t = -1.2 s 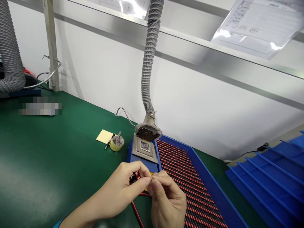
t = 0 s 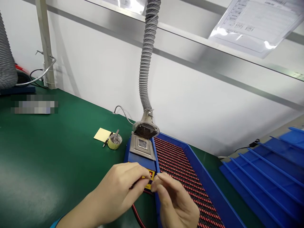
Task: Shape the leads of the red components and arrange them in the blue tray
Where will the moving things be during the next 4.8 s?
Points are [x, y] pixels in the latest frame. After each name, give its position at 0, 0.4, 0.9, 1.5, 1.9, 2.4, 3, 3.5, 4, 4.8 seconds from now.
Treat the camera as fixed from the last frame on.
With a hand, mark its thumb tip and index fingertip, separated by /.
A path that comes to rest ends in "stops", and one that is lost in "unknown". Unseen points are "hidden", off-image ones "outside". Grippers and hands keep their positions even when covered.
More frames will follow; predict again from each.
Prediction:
bunch of small red and black components: hidden hidden hidden hidden hidden hidden hidden [132, 182] [142, 171] [135, 178]
left hand: [146, 176]/[150, 185] [146, 176]/[149, 185] [146, 178]/[148, 188] [146, 176]/[148, 187] [146, 179]/[148, 190] [146, 179]/[148, 190] [146, 179]/[149, 191] [146, 177]/[146, 190] [149, 176]/[152, 158] [139, 164]/[140, 161]
right hand: [158, 181]/[155, 180] [164, 174]/[159, 194] [160, 174]/[154, 195] [160, 178]/[155, 188] [159, 174]/[153, 194] [157, 174]/[153, 195] [160, 175]/[155, 196] [173, 175]/[170, 181] [148, 175]/[146, 164] [138, 174]/[138, 170]

